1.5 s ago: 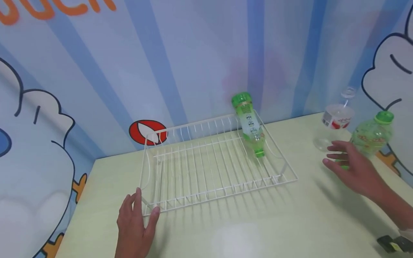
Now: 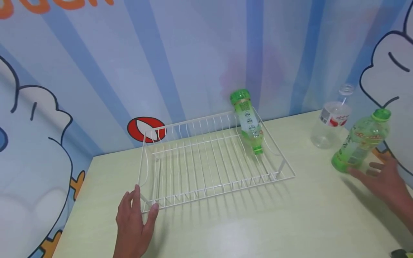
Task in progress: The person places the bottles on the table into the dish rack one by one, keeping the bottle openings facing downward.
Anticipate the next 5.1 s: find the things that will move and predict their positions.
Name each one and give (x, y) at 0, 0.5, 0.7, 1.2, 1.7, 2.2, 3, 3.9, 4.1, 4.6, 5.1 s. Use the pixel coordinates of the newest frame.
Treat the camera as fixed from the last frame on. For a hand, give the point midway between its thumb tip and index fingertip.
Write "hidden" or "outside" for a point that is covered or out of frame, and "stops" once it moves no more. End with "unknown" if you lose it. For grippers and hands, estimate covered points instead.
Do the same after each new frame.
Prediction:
green tea bottle: (361, 142) (361, 142) (361, 142) (360, 142) (358, 142) (355, 134) (335, 131) (316, 132) (308, 134) (286, 142) (266, 151)
right hand: (355, 157) (343, 152) (341, 152) (342, 152) (342, 152) (341, 145) (331, 142) (315, 142) (309, 143) (294, 148) (279, 152)

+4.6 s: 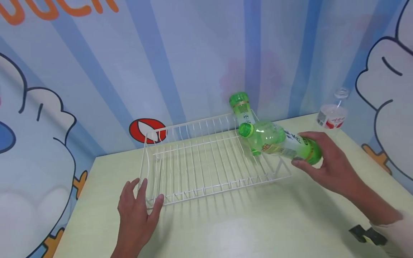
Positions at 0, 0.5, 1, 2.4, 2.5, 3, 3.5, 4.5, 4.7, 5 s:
green tea bottle: (282, 143) (263, 151) (248, 165) (229, 175) (229, 175) (226, 167) (227, 165) (249, 138) (252, 133) (252, 134)
left hand: (158, 184) (171, 180) (185, 172) (208, 179) (207, 179) (202, 176) (202, 176) (194, 174) (188, 174) (174, 179)
right hand: (291, 149) (276, 152) (262, 160) (244, 168) (245, 165) (250, 151) (249, 148) (265, 124) (266, 120) (262, 119)

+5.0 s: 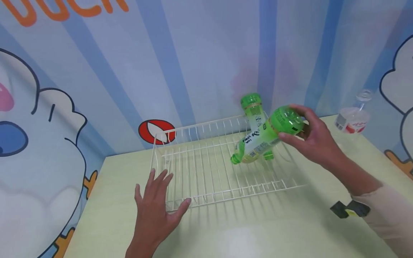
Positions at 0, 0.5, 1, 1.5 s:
green tea bottle: (266, 138) (263, 136) (253, 133) (245, 132)
left hand: (183, 183) (167, 186) (167, 186) unknown
right hand: (277, 122) (267, 120) (255, 116) (244, 113)

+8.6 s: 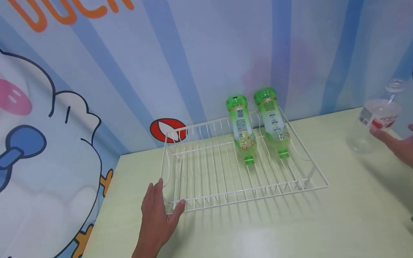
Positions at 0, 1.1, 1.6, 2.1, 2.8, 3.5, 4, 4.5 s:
clear bottle with red and white label: (376, 119) (376, 119) (374, 119) (375, 119) (375, 119) (371, 115) (364, 112) (360, 110)

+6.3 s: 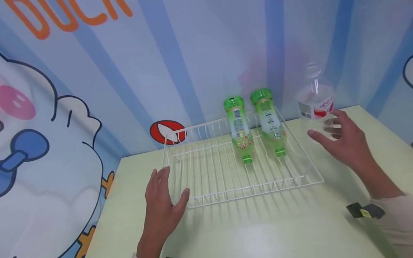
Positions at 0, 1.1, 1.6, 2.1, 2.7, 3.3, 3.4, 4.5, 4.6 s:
clear bottle with red and white label: (317, 108) (293, 119) (274, 135) (265, 146) (251, 162) (243, 173) (243, 175) (238, 169) (238, 169)
left hand: (181, 176) (197, 169) (202, 171) (207, 172) (213, 175) (222, 181) (223, 181) (219, 179) (219, 179)
right hand: (310, 122) (292, 127) (282, 137) (275, 143) (264, 156) (256, 165) (255, 166) (268, 143) (268, 144)

